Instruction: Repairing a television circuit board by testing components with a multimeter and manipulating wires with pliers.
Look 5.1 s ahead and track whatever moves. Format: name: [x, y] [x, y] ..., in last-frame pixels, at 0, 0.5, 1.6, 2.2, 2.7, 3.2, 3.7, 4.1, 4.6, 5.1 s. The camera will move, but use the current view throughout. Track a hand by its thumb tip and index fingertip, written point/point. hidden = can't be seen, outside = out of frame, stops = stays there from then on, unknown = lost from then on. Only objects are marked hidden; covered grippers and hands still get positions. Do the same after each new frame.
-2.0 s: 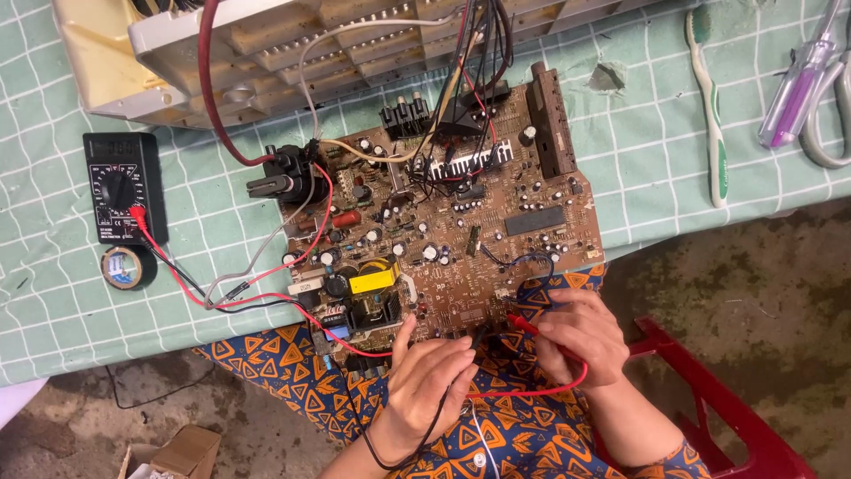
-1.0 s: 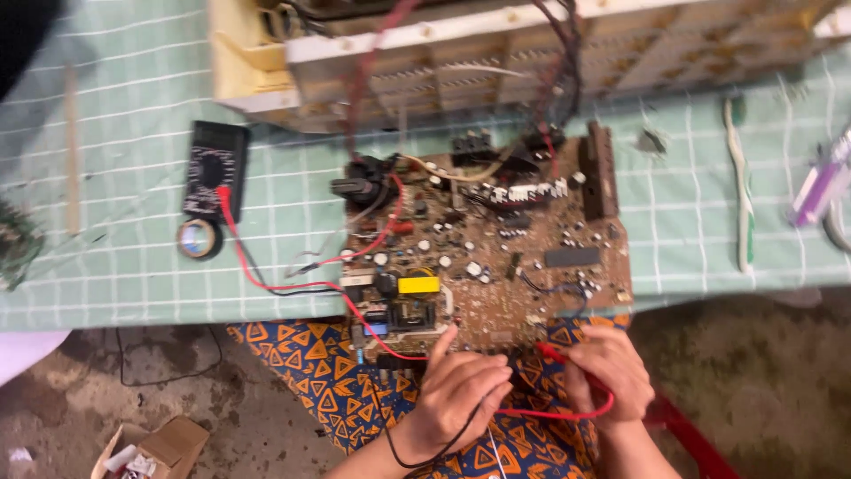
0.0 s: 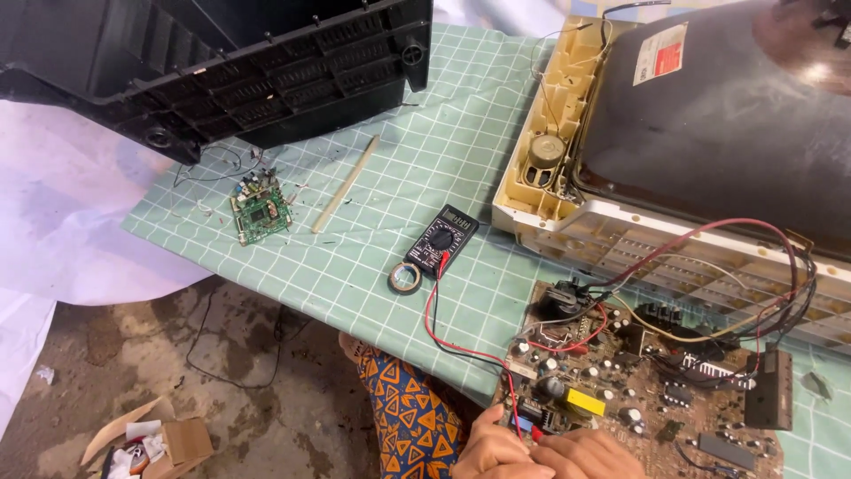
red multimeter probe with lead: [537, 434] [618, 424] [591, 443] [576, 436] [569, 437] [571, 438] [568, 403] [485, 226] [450, 195] [457, 211]
black multimeter probe with lead: [620, 459] [623, 435] [597, 456] [581, 451] [571, 447] [575, 450] [574, 426] [470, 244] [439, 221] [456, 233]
right hand: [531, 478]/[531, 448] [602, 436]/[607, 409] [590, 471]/[587, 441] [573, 454]/[575, 434] [561, 451]/[564, 434] [563, 462]/[569, 437] [561, 440]/[571, 415] [477, 236]/[477, 226] [438, 219]/[435, 222] [459, 220]/[453, 214]

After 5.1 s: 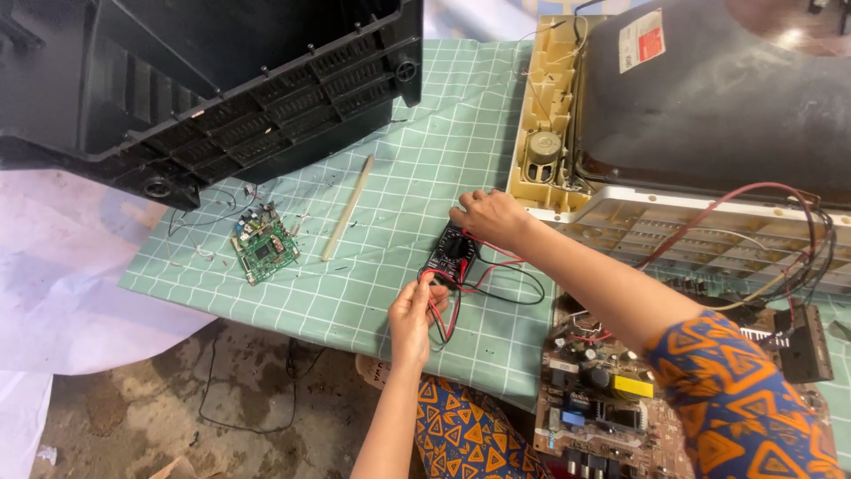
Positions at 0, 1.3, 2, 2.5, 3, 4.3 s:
grey-white power wire: hidden [547, 335] [576, 328] [613, 356] [597, 374] [640, 431]
left hand: [424, 283]/[430, 274] [553, 355]/[532, 325] [566, 339]/[567, 328] [601, 366]/[602, 386] [613, 395]/[605, 415] [586, 415]/[599, 412]
right hand: [470, 221]/[464, 216] [787, 411]/[787, 399] [657, 429]/[655, 409] [671, 420]/[668, 403] [710, 363]/[707, 326] outside

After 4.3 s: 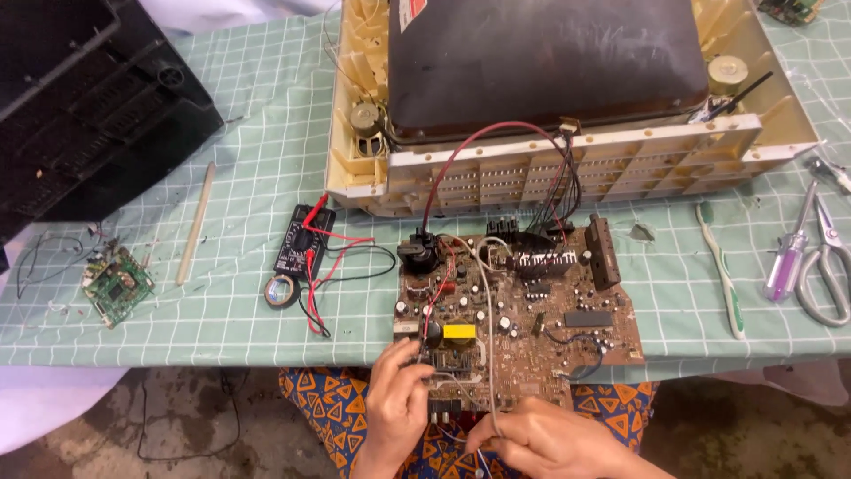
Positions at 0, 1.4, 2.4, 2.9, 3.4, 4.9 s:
grey-white power wire: [452, 379] [471, 443] [478, 441] [468, 419] [474, 420] [447, 384]
left hand: [416, 375]/[428, 370] [466, 453]/[467, 433] [485, 451]/[497, 436] [478, 434]/[488, 427] [476, 430]/[479, 417] [443, 395]/[448, 424]
right hand: [491, 438]/[470, 449] [477, 404]/[464, 403] [475, 401]/[467, 397] [477, 377]/[468, 379] [480, 373]/[470, 375] [447, 355]/[442, 362]

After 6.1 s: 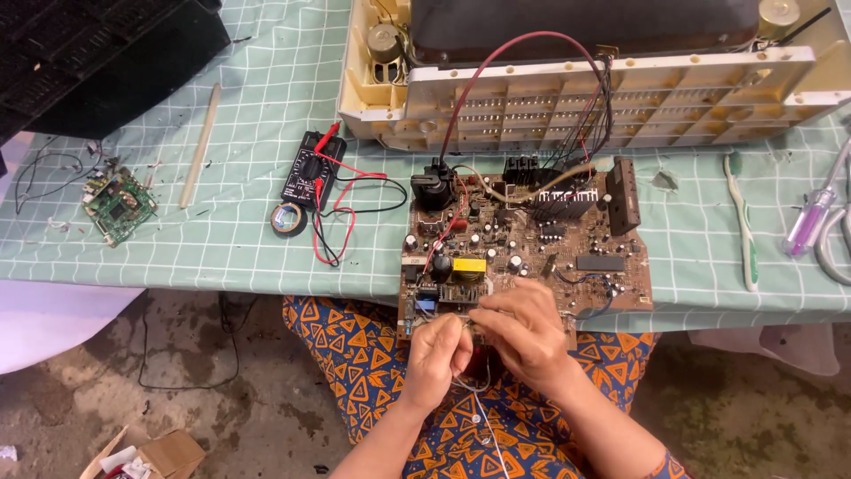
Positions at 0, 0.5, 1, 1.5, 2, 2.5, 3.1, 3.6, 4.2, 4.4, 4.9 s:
grey-white power wire: [465, 326] [485, 358] [486, 356] [485, 358] [479, 347] [476, 344] [456, 344] stops
grey-handled scissors: [838, 233] [838, 233] [838, 233] [838, 233] outside outside [522, 388] [496, 388] [496, 392] [496, 394] [490, 387]
left hand: [458, 323]/[468, 356] [479, 359]/[480, 372] [477, 358]/[482, 363] [466, 343]/[483, 345] [463, 330]/[470, 323] [464, 326]/[469, 316] [454, 339]/[454, 333] [463, 348]/[465, 343] [457, 349]/[452, 341] stops
right hand: [476, 324]/[475, 310] [518, 313]/[508, 324] [487, 352]/[494, 342] [678, 282]/[681, 271] outside outside [511, 436]/[508, 331] [492, 443]/[493, 338] [491, 447]/[490, 341] [490, 447]/[491, 341] [477, 412]/[487, 339]

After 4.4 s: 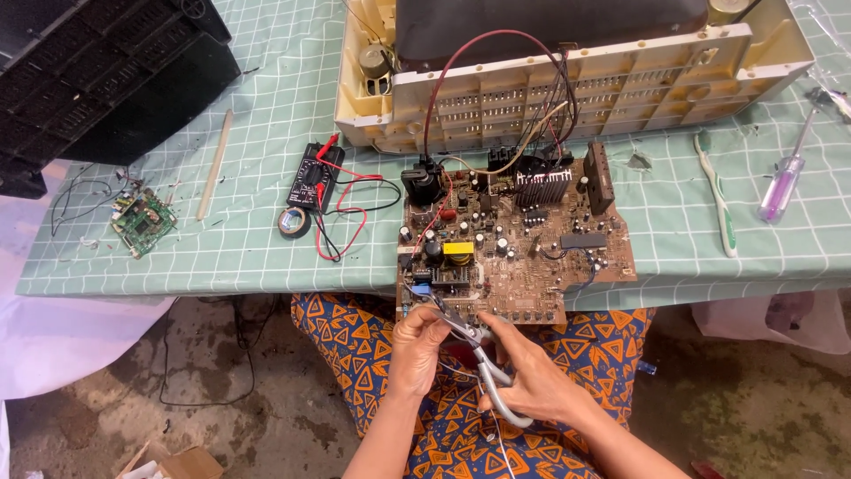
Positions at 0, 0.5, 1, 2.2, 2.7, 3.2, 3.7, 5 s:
grey-handled scissors: [484, 359] [480, 357] [478, 358] [535, 342] [689, 233] [674, 226] [669, 194] [680, 201]
right hand: [478, 405]/[478, 313] [469, 381]/[476, 313] [466, 379]/[471, 319] [521, 338]/[536, 290] [680, 246]/[709, 232] [670, 237]/[695, 232] [668, 207]/[694, 193] [451, 317]/[446, 313]

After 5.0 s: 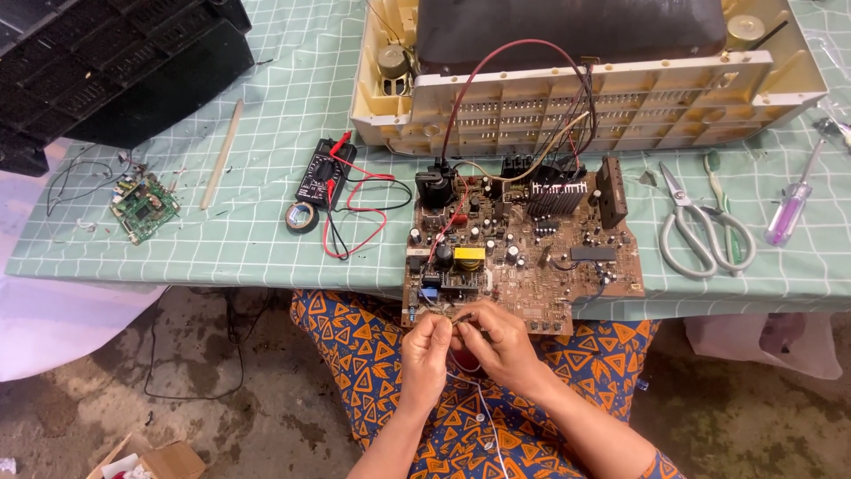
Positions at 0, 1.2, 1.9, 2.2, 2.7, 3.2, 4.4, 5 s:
grey-white power wire: [453, 325] [467, 335] [472, 338] [477, 342] [477, 341] [473, 340] [466, 337] [474, 340]
left hand: [448, 321]/[458, 339] [465, 340]/[462, 327] [476, 345]/[470, 337] [477, 345]/[472, 339] [475, 348]/[475, 346] [469, 345]/[471, 345] [460, 337]/[463, 351] [470, 343]/[471, 360]
right hand: [460, 323]/[455, 319] [481, 338]/[477, 326] [483, 340]/[483, 326] [481, 335]/[485, 324] [489, 333]/[485, 331] [483, 334]/[475, 335] [478, 330]/[475, 334] [480, 326]/[477, 327]

